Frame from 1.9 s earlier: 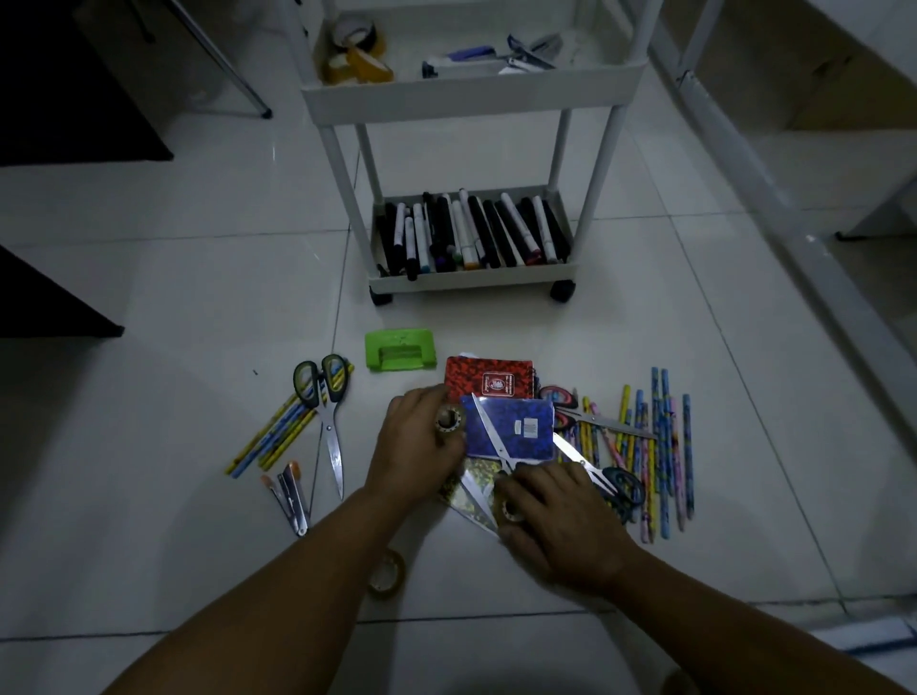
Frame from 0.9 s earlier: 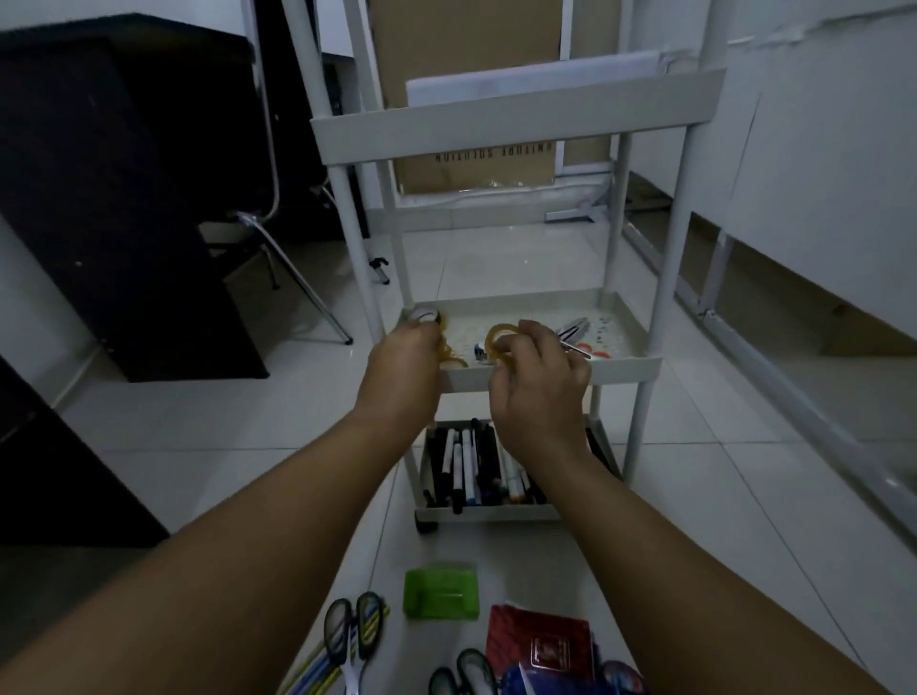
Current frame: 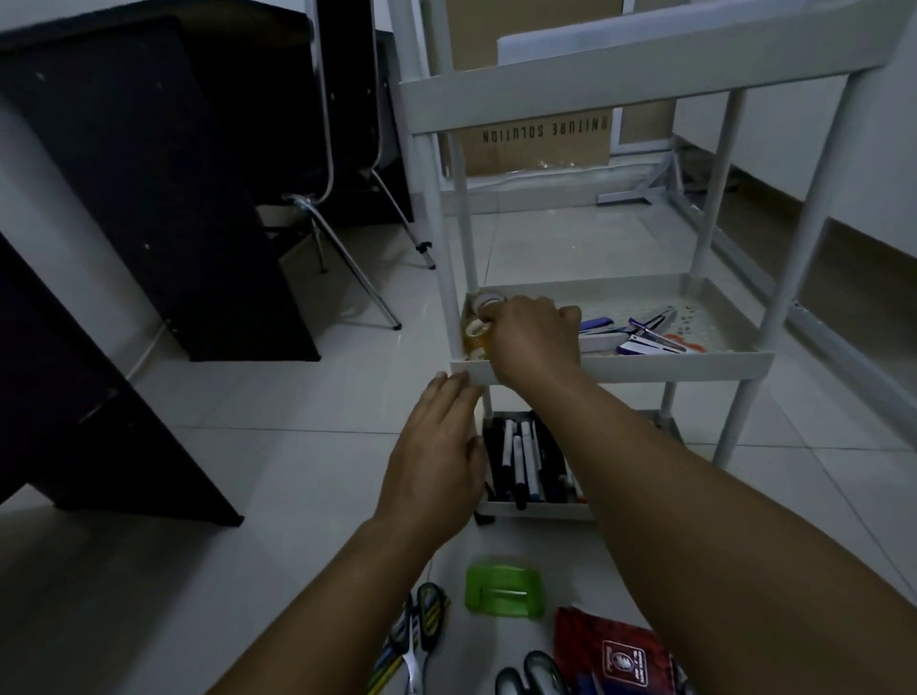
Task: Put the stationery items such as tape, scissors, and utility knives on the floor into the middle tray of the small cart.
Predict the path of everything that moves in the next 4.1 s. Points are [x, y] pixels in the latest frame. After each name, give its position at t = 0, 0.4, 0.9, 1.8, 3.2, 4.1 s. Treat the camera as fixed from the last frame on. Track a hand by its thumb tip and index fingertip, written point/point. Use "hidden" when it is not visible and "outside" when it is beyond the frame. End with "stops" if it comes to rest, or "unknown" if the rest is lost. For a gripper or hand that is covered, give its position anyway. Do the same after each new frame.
small yellowish tape roll: [479, 332] [510, 338] [510, 338] hidden hidden hidden
small yellowish tape roll: hidden hidden outside outside [486, 339] hidden
amber tape roll: outside outside outside hidden [453, 405] hidden
left hand: [473, 438]/[477, 381] [477, 480]/[484, 431] [632, 665]/[637, 641] outside [462, 415]/[458, 404] [531, 312]/[525, 325]
right hand: [506, 350]/[484, 318] [534, 346]/[520, 317] [734, 613]/[722, 591] outside [503, 355]/[498, 333] [575, 405]/[580, 363]

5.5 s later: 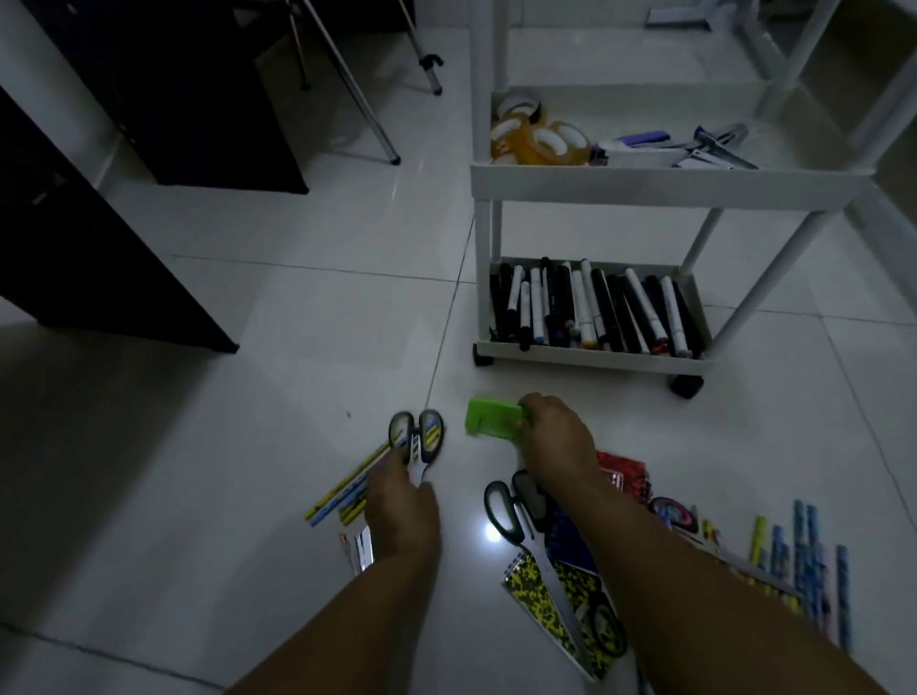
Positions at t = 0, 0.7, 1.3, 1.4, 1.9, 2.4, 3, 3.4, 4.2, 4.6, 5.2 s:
green hole punch: [496, 418] [682, 131] [664, 101] stops
black and lime-handled scissors: [417, 449] [551, 281] [644, 87] [654, 95] [698, 117] [706, 137] stops
black and green-handled scissors: [530, 537] [530, 537] [530, 537] [530, 537] [530, 537] [530, 537] [521, 523] [515, 515] [518, 504] [516, 482] [664, 205]
orange and silver stapler: [358, 547] [358, 547] [358, 547] [358, 547] [358, 547] [358, 547] [361, 541] [363, 536] [451, 490] [457, 478] [506, 373]
left hand: [421, 475]/[418, 460] [524, 325]/[530, 300] [584, 141]/[613, 120] [590, 129]/[620, 113] [646, 115]/[668, 92] [592, 166]/[597, 152] [395, 496]/[400, 483] [391, 551]/[339, 533] [460, 508]/[434, 465] [469, 491]/[441, 451] [512, 386]/[511, 345]
right hand: [527, 419]/[523, 409] [770, 148]/[758, 128] [772, 125]/[774, 47] [780, 121]/[779, 45] [768, 203]/[767, 169] [639, 305]/[639, 271] [482, 502]/[476, 479] [504, 544]/[526, 519] [499, 533]/[550, 505] [500, 503]/[552, 457] [669, 253]/[724, 190]

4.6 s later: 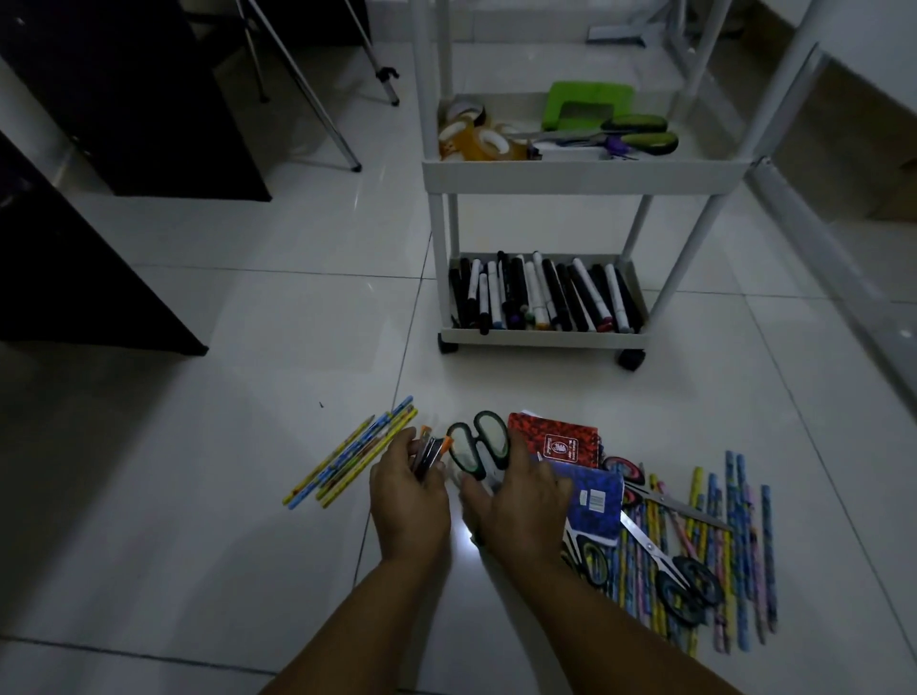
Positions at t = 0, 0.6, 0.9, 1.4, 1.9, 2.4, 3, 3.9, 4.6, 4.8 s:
black and green-handled scissors: [481, 449] [584, 187] [587, 100] [567, 136] stops
orange and silver stapler: [428, 453] [470, 343] [519, 255] [586, 122] [600, 118] [584, 118] stops
black-handled scissors: [585, 555] [585, 555] [585, 555] [585, 555] [585, 555] [585, 555] [585, 555] [566, 519] [537, 285] [531, 229]
red and black-handled scissors: [635, 486] [635, 486] [635, 486] [635, 486] [635, 486] [635, 486] [635, 486] [653, 467] [631, 94] [606, 129]
left hand: [439, 461]/[411, 426] [471, 358]/[468, 321] [503, 286]/[511, 237] [549, 156]/[572, 101] [584, 138]/[603, 106] [594, 168]/[604, 133] [582, 442]/[587, 431] [574, 513]/[563, 523] [546, 304]/[544, 285] [536, 249]/[538, 227]
right hand: [467, 469]/[514, 426] [593, 230]/[632, 176] [645, 127]/[615, 52] [657, 151]/[652, 117] [624, 217]/[647, 159] [654, 261]/[664, 213] [692, 444]/[682, 432] [679, 493]/[673, 481] [686, 141]/[669, 92] [661, 150]/[626, 116]

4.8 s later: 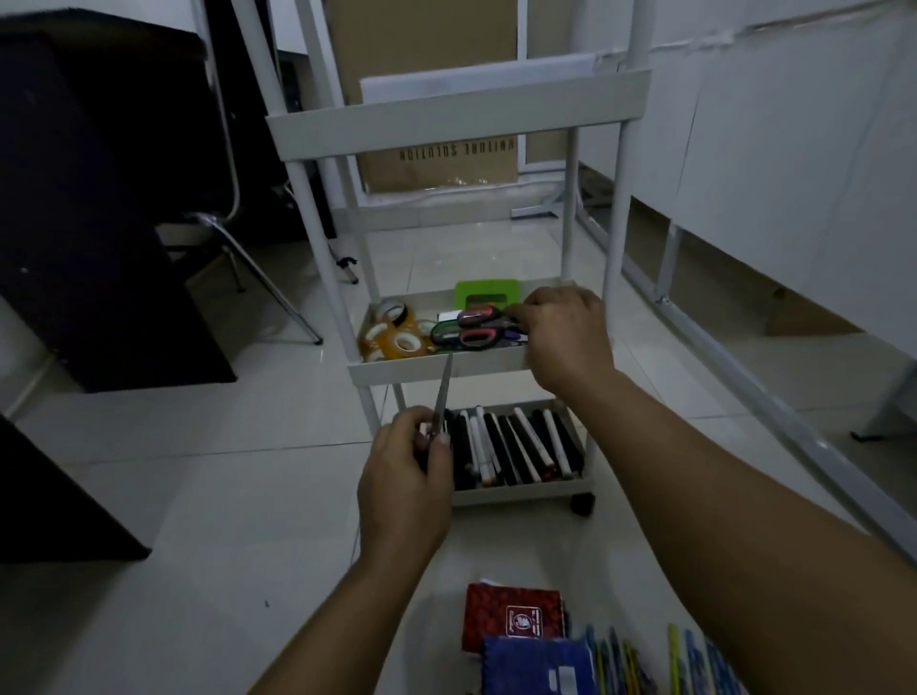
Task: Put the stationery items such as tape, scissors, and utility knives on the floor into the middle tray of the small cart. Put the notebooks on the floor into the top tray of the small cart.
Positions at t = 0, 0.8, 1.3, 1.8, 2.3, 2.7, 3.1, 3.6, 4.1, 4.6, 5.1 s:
black-handled scissors: [436, 418] hidden hidden [476, 317] stops
red and black-handled scissors: [490, 327] [518, 332] stops
blue and black-handled scissors: outside outside outside outside outside [590, 573] [489, 324] [516, 321] [536, 319] stops
blue spiral notebook: [536, 668] [536, 668] [536, 668] [536, 668] [536, 668] [536, 668] [536, 668] [536, 668] [536, 668] [510, 680] [484, 634]
left hand: [442, 435]/[441, 416] [490, 310]/[502, 289] [501, 314]/[499, 307] [531, 627]/[533, 599] outside/[537, 690] [508, 653]/[510, 607] [445, 399]/[429, 349] [444, 414]/[425, 344] [427, 489]/[415, 453] outside/[443, 684] [455, 620]/[436, 622]
right hand: [541, 334]/[509, 311] [554, 402]/[546, 339] [568, 407]/[563, 360] [645, 633]/[635, 618] outside [608, 607]/[605, 583] [516, 333]/[513, 325] [507, 321]/[493, 311] [499, 460]/[494, 441] outside/[522, 634] [493, 602]/[486, 607]

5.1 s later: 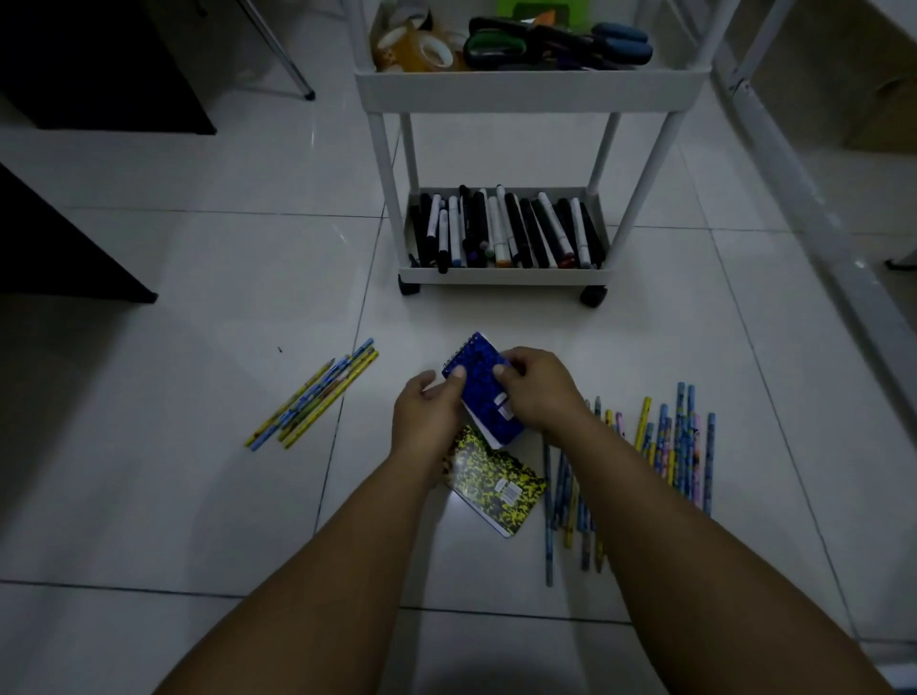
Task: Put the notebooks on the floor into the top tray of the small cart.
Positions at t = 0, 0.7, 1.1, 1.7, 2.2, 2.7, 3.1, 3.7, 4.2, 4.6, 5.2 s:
blue spiral notebook: [484, 388] [386, 429] [385, 430] [432, 393] [430, 391] [433, 333] [460, 138] hidden hidden hidden hidden
yellow and black patterned notebook: [494, 481] [466, 463] [464, 462] [413, 430] [412, 428] [414, 364] [406, 150] hidden hidden hidden hidden
notebook stack with red cover: [512, 380] [512, 380] [512, 380] [485, 380] [496, 391] [513, 341] [625, 142] hidden hidden hidden hidden
left hand: [462, 371]/[441, 376] [378, 413]/[369, 414] [370, 414]/[370, 417] [418, 411]/[410, 408] [417, 408]/[408, 406] [406, 347]/[411, 343] [387, 150]/[398, 152] unknown
right hand: [497, 363]/[490, 367] [457, 490]/[498, 441] [467, 420]/[478, 417] [490, 390]/[495, 364] [491, 416]/[521, 361] [528, 322]/[526, 331] [660, 109]/[635, 139] unknown

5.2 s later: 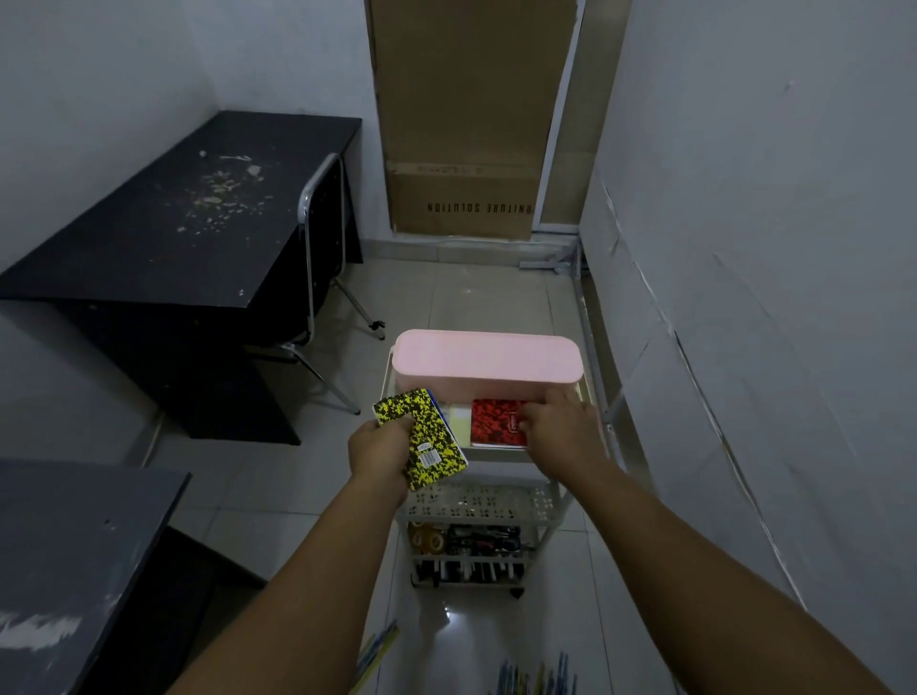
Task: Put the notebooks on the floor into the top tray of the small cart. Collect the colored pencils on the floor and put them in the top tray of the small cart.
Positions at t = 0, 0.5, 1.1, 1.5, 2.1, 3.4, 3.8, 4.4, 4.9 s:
yellow and black patterned notebook: [423, 437] [426, 426] [442, 416] [423, 418] [427, 424] hidden hidden hidden hidden
notebook stack with red cover: [503, 423] [524, 425] [524, 425] [524, 425] [524, 425] hidden hidden hidden hidden
small bunch of yellow and blue pencils: [375, 655] [375, 655] [375, 655] [375, 655] [375, 655] [372, 657] [372, 653] [418, 657] [411, 661]
left hand: [411, 420]/[412, 422] [415, 420]/[412, 417] [385, 433]/[390, 429] [383, 439]/[391, 434] [400, 510]/[382, 484] [368, 676]/[370, 663] [375, 656]/[365, 654] [417, 673]/[410, 670] [406, 664]/[409, 672]
right hand: [526, 420]/[521, 410] [458, 423]/[471, 410] [469, 399]/[482, 402] [448, 416]/[469, 417] [492, 467]/[499, 436] [426, 666]/[428, 654] [434, 652]/[438, 642] [451, 649]/[454, 641] [446, 654]/[447, 644]

